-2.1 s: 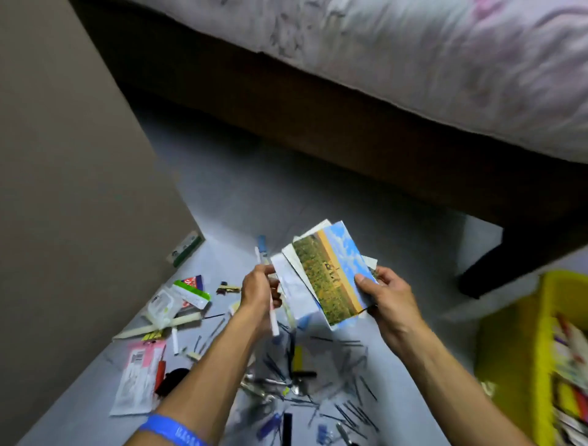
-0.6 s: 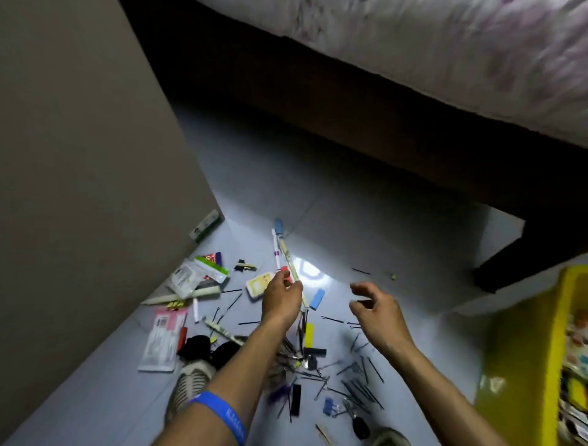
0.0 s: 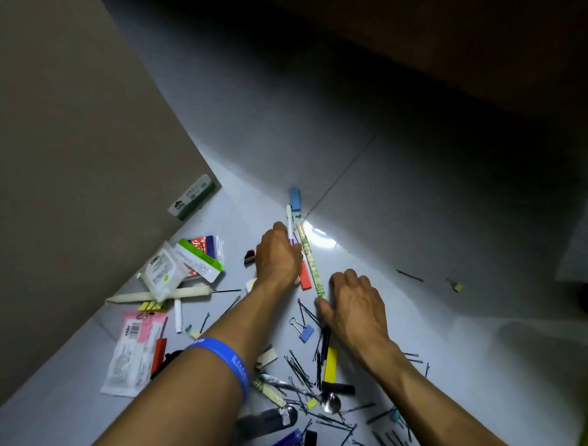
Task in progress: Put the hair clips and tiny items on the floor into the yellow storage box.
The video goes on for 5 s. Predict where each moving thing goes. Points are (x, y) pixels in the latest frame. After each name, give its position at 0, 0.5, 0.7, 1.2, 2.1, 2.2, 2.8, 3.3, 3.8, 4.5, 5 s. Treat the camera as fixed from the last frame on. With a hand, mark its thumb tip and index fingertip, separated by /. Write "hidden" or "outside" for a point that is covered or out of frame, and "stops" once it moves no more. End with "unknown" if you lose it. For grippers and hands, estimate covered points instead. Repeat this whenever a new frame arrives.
white marker pen: (290, 226) (272, 237) (296, 275) hidden hidden hidden outside hidden outside stops
wrapped chopsticks: (310, 259) (324, 249) (278, 276) (338, 336) (248, 330) (230, 328) outside hidden hidden hidden hidden
wrapped chopsticks with green print: (220, 336) (220, 336) (220, 336) (220, 336) (220, 336) (220, 336) (220, 336) (220, 336) (220, 336) (218, 334) (265, 318)
red pencil lead case: (304, 276) (304, 276) (304, 276) (304, 276) hidden hidden outside hidden hidden hidden hidden
blue pencil lead case: (355, 334) (355, 334) (355, 334) (355, 334) (290, 281) (286, 280) outside hidden hidden hidden hidden
yellow pencil lead case: (331, 365) (331, 365) (331, 365) (334, 357) (264, 360) (247, 361) (585, 406) hidden hidden hidden hidden
left hand: (299, 242)/(287, 236) (293, 249)/(293, 261) (309, 305)/(313, 310) (349, 376)/(326, 363) (267, 323)/(272, 343) (250, 324)/(256, 337) outside unknown
right hand: (320, 293)/(332, 285) (324, 306)/(329, 309) (309, 370)/(311, 375) (382, 402)/(378, 402) (299, 286)/(303, 281) (294, 286)/(299, 282) outside outside outside (332, 436)/(321, 407) (324, 381)/(318, 383)

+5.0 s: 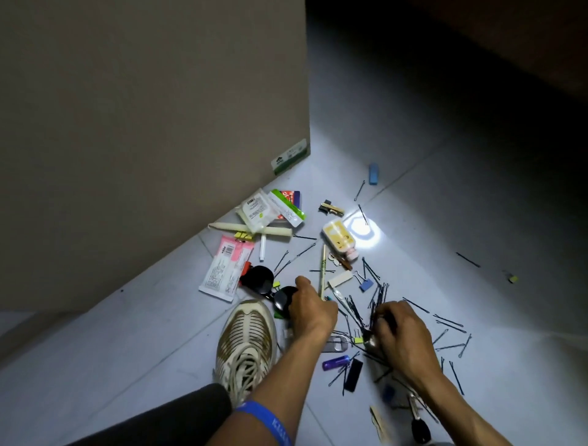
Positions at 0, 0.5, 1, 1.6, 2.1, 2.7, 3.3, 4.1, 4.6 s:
wrapped chopsticks with green print: (323, 271) (316, 268) (328, 260) outside outside stops
small yellow-labelled bottle: (340, 239) (340, 239) (340, 239) (340, 239) (340, 239) (340, 239) (330, 239) (331, 218) outside
bunch of small plastic packets: (272, 208) (272, 208) (272, 208) (272, 208) (272, 208) (272, 208) (291, 211) (292, 221) (580, 315)
metal spoon: (354, 315) (343, 304) (376, 298) outside outside stops
black and gold hair clip: (331, 209) (331, 209) (331, 209) (331, 209) (331, 209) (331, 209) (331, 209) (469, 263) outside
left hand: (328, 300)/(312, 286) (317, 289)/(325, 297) (338, 292)/(343, 287) outside outside (292, 249)/(292, 234) (307, 234)/(295, 195) (307, 237)/(300, 196) outside
right hand: (378, 320)/(374, 320) (355, 317)/(359, 319) (378, 304)/(379, 304) outside outside (376, 290)/(364, 278) (329, 251)/(331, 222) (331, 225)/(340, 218) outside

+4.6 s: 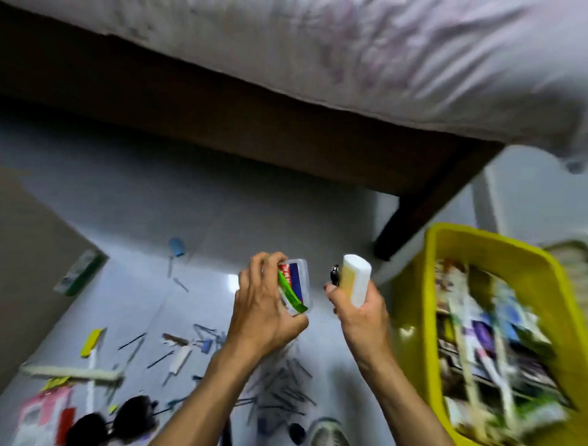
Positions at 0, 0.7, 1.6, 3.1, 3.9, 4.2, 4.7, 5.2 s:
small yellow-labelled bottle: (355, 280) (508, 302) hidden hidden hidden hidden hidden hidden
bunch of small plastic packets: (292, 286) (468, 276) hidden hidden hidden hidden hidden hidden
pink and white tissue pack: (40, 418) (40, 418) (40, 418) (147, 355) (169, 414) (166, 401) (163, 396) (154, 376)
black sunglasses: (112, 423) (112, 423) (112, 423) (112, 423) (112, 423) outside (189, 417) (177, 349)
long cream tapered tool: (72, 372) (72, 372) (72, 372) (155, 318) (187, 334) (159, 368) (167, 375) (146, 363)
thin white stick: (91, 386) (91, 386) (91, 386) (91, 386) (91, 386) (91, 386) (184, 405) (177, 331)
left hand: (304, 317)/(284, 259) (507, 304)/(476, 242) (210, 346)/(196, 319) (135, 317)/(119, 302) (167, 352)/(167, 350) (152, 407)/(145, 385) (158, 403)/(145, 390) (157, 379)/(131, 378)
right hand: (327, 285)/(334, 282) (528, 299)/(544, 279) (240, 355)/(234, 335) (241, 283)/(250, 261) (234, 364)/(229, 346) outside/(181, 416) (216, 408)/(206, 390) (185, 368)/(194, 334)

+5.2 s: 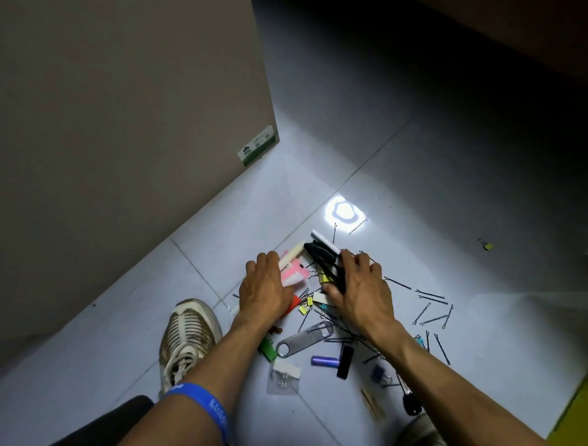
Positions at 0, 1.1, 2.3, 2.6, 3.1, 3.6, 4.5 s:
pink and white tissue pack: (294, 272) (306, 262) outside outside outside outside outside
black sunglasses: (325, 261) (328, 239) outside outside stops
long cream tapered tool: (290, 257) (298, 231) outside outside stops
bunch of black bobby pins: (338, 322) (338, 322) (338, 322) (338, 322) (338, 322) (338, 322) (358, 320)
left hand: (300, 278)/(279, 264) (322, 250)/(315, 242) outside outside outside outside (289, 310)/(277, 290)
right hand: (328, 283)/(344, 255) (327, 263)/(322, 245) outside outside outside outside (363, 289)/(366, 272)

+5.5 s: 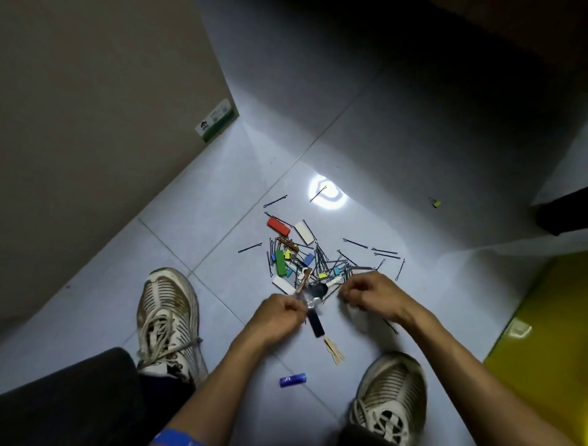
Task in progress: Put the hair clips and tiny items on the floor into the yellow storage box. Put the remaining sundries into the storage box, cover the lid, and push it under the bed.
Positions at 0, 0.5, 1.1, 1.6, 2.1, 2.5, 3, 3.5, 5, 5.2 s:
red rectangular case: (278, 226) (278, 226) (278, 226) (278, 226) (278, 226) (278, 226) (278, 226) (278, 226) (274, 222) (292, 234)
green rectangular case: (280, 263) (280, 263) (280, 263) (296, 257) (312, 244) (307, 235) (456, 221) outside hidden hidden
small purple case: (293, 380) (293, 380) (293, 380) (339, 286) (336, 290) (334, 293) stops
bunch of black bobby pins: (326, 262) (326, 262) (326, 262) (327, 258) (320, 240) (320, 239) (467, 263) outside (326, 237) (322, 242)
clear adhesive hook: (310, 296) (307, 311) stops
left hand: (299, 321)/(305, 326) (308, 363)/(310, 354) (330, 300)/(330, 286) (292, 259)/(273, 240) (314, 253)/(310, 238) (309, 245)/(316, 231) (466, 242)/(484, 244) outside (299, 234)/(284, 209) (279, 241)/(263, 218)
right hand: (352, 298)/(351, 305) (362, 290)/(351, 292) (365, 301)/(363, 278) (350, 269)/(367, 249) (317, 266)/(314, 247) (322, 252)/(312, 245) (491, 259)/(483, 245) outside (343, 242)/(338, 241) (332, 215)/(331, 203)

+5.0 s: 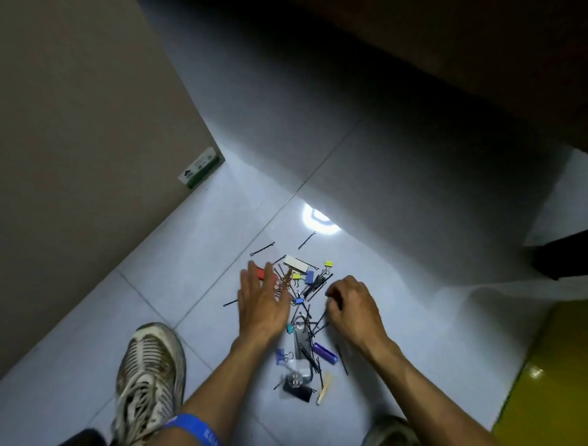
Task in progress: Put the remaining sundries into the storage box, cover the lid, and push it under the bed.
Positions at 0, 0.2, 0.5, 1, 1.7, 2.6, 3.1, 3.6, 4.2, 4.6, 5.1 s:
red rectangular case: (262, 273) (280, 287) (278, 288) (283, 291) (290, 296) outside outside outside hidden hidden hidden
white rectangular case: (296, 264) (296, 264) (282, 269) (288, 278) (297, 293) outside hidden hidden hidden hidden hidden
small purple case: (324, 353) (324, 353) (324, 353) (324, 353) (324, 353) (324, 353) (324, 353) (324, 353) (324, 353) (333, 364) hidden
flat metal bottle opener: (303, 345) (303, 345) (303, 345) (303, 345) (303, 345) (303, 345) (303, 345) (303, 345) (303, 345) (303, 345) (308, 380)
bunch of black bobby pins: (316, 290) (313, 294) (305, 308) (302, 305) (292, 282) (294, 307) stops
left hand: (288, 287)/(272, 259) (266, 295)/(250, 269) (266, 308)/(262, 289) (283, 292)/(289, 270) (293, 295)/(295, 284) outside outside (460, 303)/(455, 285) (277, 263)/(277, 245) (263, 324)/(260, 300) (268, 338)/(260, 317)
right hand: (334, 295)/(330, 293) (322, 266)/(321, 252) (296, 267)/(294, 259) (311, 294)/(308, 279) (303, 301)/(294, 294) outside outside (505, 332)/(476, 315) (308, 298)/(307, 280) (335, 337)/(339, 319) (287, 329)/(302, 297)

